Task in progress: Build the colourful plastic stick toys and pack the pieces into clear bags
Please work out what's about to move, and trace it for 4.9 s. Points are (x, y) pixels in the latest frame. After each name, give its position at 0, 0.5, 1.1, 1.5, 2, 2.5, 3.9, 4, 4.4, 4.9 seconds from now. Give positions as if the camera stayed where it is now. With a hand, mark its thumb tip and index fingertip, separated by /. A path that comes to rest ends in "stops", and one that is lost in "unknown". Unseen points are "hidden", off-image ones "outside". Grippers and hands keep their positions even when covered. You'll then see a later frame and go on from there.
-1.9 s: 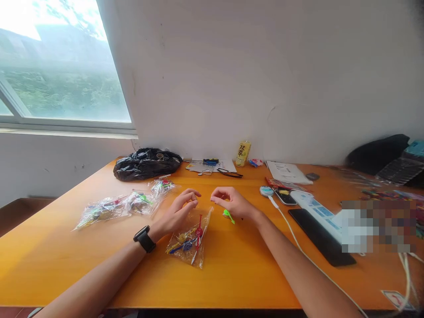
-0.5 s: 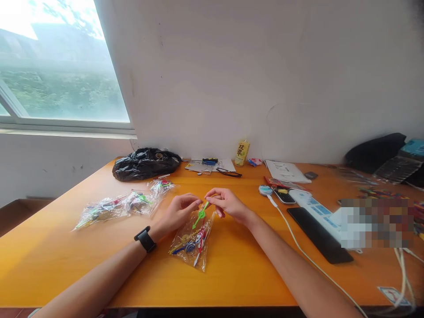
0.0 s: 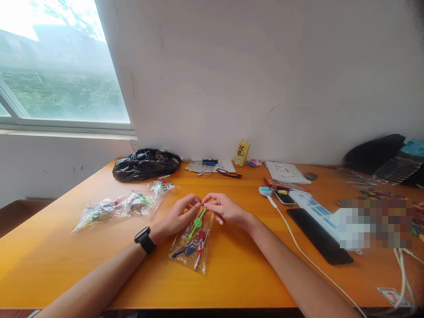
small clear plastic bag: (192, 241) (192, 219) (196, 210) (197, 213) (196, 220) (201, 221) (206, 227) (206, 227) (206, 227) (209, 230)
green plastic arrow stick: (197, 223) (190, 217) (193, 219) (195, 220) (196, 223) (197, 226) (200, 235) (201, 235) (201, 234) (205, 236)
black plastic arrow stick: (238, 211) (238, 211) (230, 194) (201, 195) (194, 221) hidden (199, 222) (199, 223) (199, 223) hidden
red plastic arrow stick: (202, 237) (198, 216) (201, 210) (202, 211) (202, 222) hidden hidden hidden hidden hidden
blue stick toy with disc: (188, 250) (187, 229) hidden hidden hidden hidden hidden hidden hidden hidden
white stick toy with disc: (199, 254) hidden hidden hidden hidden hidden (216, 234) (216, 234) (217, 235) (220, 233)
left hand: (204, 204)/(201, 212) (189, 191)/(190, 196) (188, 203)/(192, 203) (189, 203)/(193, 204) (187, 202)/(192, 204) (213, 212)/(214, 200) (202, 202)/(202, 200) (201, 202)/(202, 200) (202, 200)/(202, 202) (204, 202)/(203, 203)
right hand: (203, 204)/(204, 207) (219, 186)/(218, 187) (228, 181)/(227, 180) (207, 186)/(208, 187) (194, 205)/(194, 211) (214, 198)/(215, 185) (215, 199)/(212, 198) (215, 199)/(213, 198) (220, 194)/(215, 198) (213, 201)/(211, 200)

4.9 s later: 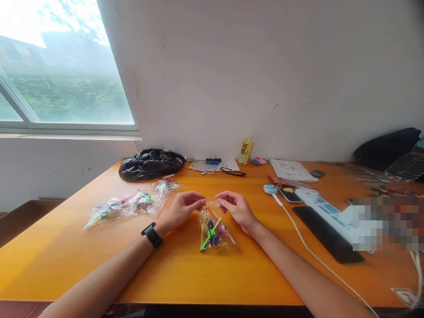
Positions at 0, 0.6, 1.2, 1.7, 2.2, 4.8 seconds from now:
small clear plastic bag: (215, 228) (211, 224) (211, 223) (207, 230) (206, 220) (195, 185)
green plastic arrow stick: (211, 234) (207, 230) (206, 229) (206, 235) (202, 227) hidden
white stick toy with disc: (225, 231) (222, 231) (222, 230) (221, 239) hidden hidden
left hand: (209, 201)/(208, 202) (208, 201)/(208, 198) (207, 201)/(206, 203) (210, 205)/(208, 211) (199, 206)/(195, 211) (212, 212)/(211, 220)
right hand: (218, 199)/(216, 198) (217, 201)/(216, 195) (220, 199)/(218, 201) (212, 206)/(214, 215) (219, 197)/(221, 204) unknown

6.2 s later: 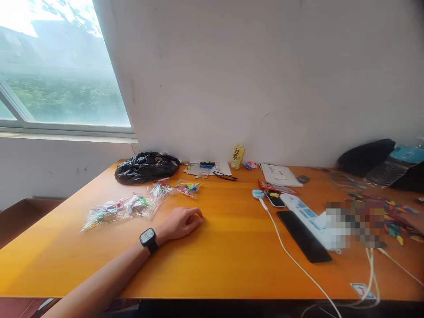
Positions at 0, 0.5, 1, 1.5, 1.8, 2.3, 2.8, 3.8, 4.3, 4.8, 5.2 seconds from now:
small clear plastic bag: (187, 188) (187, 188) (189, 188) (207, 214) (208, 206) (209, 205) (214, 201) (215, 187) (195, 163) hidden hidden
red plastic arrow stick: hidden hidden hidden hidden hidden hidden hidden hidden (192, 210) (192, 210) (201, 211)
blue stick toy with disc: hidden hidden hidden hidden hidden hidden (218, 197) (223, 215) stops
white stick toy with disc: hidden hidden hidden hidden hidden hidden (215, 208) (221, 223) stops
red plastic disc: hidden hidden hidden hidden hidden hidden hidden hidden (192, 210) (192, 210) (195, 202)
left hand: (200, 219)/(200, 219) (193, 210)/(199, 208) (195, 208)/(201, 198) (196, 202)/(194, 188) (194, 197)/(191, 182) (199, 193)/(194, 184) (206, 200)/(204, 194) (207, 197)/(205, 196) (194, 163)/(188, 157) (198, 167)/(197, 168) (193, 183)/(194, 182)

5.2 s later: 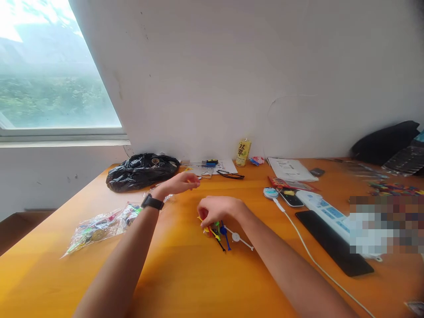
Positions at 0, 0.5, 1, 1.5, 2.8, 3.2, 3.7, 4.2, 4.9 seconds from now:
green plastic arrow stick: (228, 219) (228, 219) (228, 219) (228, 219) (228, 219) (228, 219) (228, 219) (228, 219) (222, 201)
red plastic arrow stick: (209, 223) (222, 221) (207, 191) (197, 180) (203, 189) stops
yellow plastic arrow stick: (210, 232) (210, 232) (210, 232) (210, 232) (208, 202) (198, 176) (204, 185) (204, 197) (204, 197)
red plastic disc: (201, 213) (204, 200) (206, 188) (197, 177) (181, 185) stops
yellow plastic disc: (218, 226) (218, 226) (218, 226) (218, 226) hidden (200, 180) (200, 179) (185, 200) (184, 196)
green plastic disc: (219, 212) (219, 212) (219, 212) (219, 212) (219, 212) (219, 212) (219, 212) (219, 212) (209, 189)
left hand: (198, 188)/(199, 187) (167, 202)/(170, 198) (197, 195)/(201, 192) (203, 182)/(201, 181) (190, 180)/(188, 178) (203, 183)/(202, 179) (198, 193)/(197, 190) (186, 204)/(190, 202) (185, 199)/(188, 190)
right hand: (205, 230)/(207, 223) (221, 221)/(218, 219) (205, 197)/(204, 195) (199, 177)/(201, 174) (206, 205)/(210, 204) (200, 177)/(202, 177) (202, 185)/(203, 188) (217, 208)/(226, 204) (218, 198)/(222, 194)

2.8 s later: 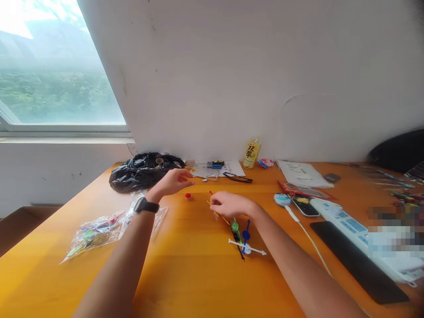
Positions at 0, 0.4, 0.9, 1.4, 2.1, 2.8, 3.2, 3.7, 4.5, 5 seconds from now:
green plastic arrow stick: (237, 229) (237, 229) (237, 229) (237, 229) (230, 208) (212, 179) (206, 177) (206, 187) (212, 206) (212, 206)
yellow plastic arrow stick: (219, 212) (210, 185) (213, 192) (214, 206) stops
yellow plastic disc: hidden (209, 185) (208, 184) (191, 205) (190, 200) stops
green plastic disc: (235, 226) (235, 226) (235, 226) (235, 226) (221, 197) (213, 179) (205, 179) (205, 190) (195, 209) (186, 210)
left hand: (196, 184)/(193, 181) (211, 189)/(210, 184) (205, 198)/(204, 195) (191, 209)/(196, 207) (191, 203)/(193, 193) (204, 178)/(201, 184) (209, 186)/(205, 183) (202, 193)/(203, 191) (194, 215)/(196, 211) (189, 212)/(195, 208)
right hand: (213, 211)/(218, 211) (208, 182)/(210, 181) (209, 190)/(210, 193) (224, 215)/(234, 211) (226, 204)/(231, 200) (209, 185)/(216, 183) (207, 182)/(209, 180) (204, 192)/(209, 189) (212, 198)/(215, 196) (238, 245)/(238, 231)

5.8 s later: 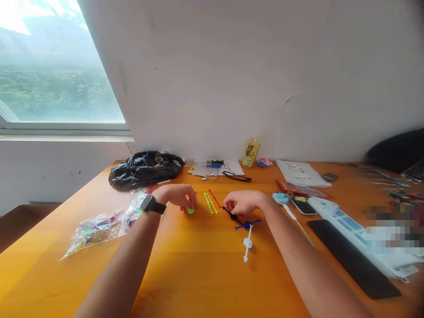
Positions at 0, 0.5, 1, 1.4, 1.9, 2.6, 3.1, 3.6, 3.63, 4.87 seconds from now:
black plastic arrow stick: (233, 216) (233, 215) (226, 194) (216, 181) (214, 189) (217, 202) stops
blue stick toy with disc: (247, 225) (247, 225) (247, 225) (247, 225) (247, 225) (247, 225) (250, 220) (240, 201) (239, 200) (226, 189)
black plastic disc: (233, 216) (232, 216) (223, 198) (215, 182) (201, 189) (199, 193) stops
left hand: (191, 210)/(194, 212) (189, 211)/(197, 196) (194, 202)/(198, 191) (217, 186)/(218, 183) (206, 194)/(206, 193) (197, 204)/(201, 190) (194, 207)/(198, 194) (200, 197)/(200, 195) (200, 197)/(200, 195) (197, 187)/(196, 182)
right hand: (238, 216)/(232, 216) (237, 220)/(236, 215) (223, 196)/(226, 193) (217, 183)/(217, 182) (210, 190)/(214, 194) (216, 199)/(220, 195) (249, 227)/(248, 214) (240, 205)/(239, 201) (238, 203)/(238, 200) (225, 192)/(225, 188)

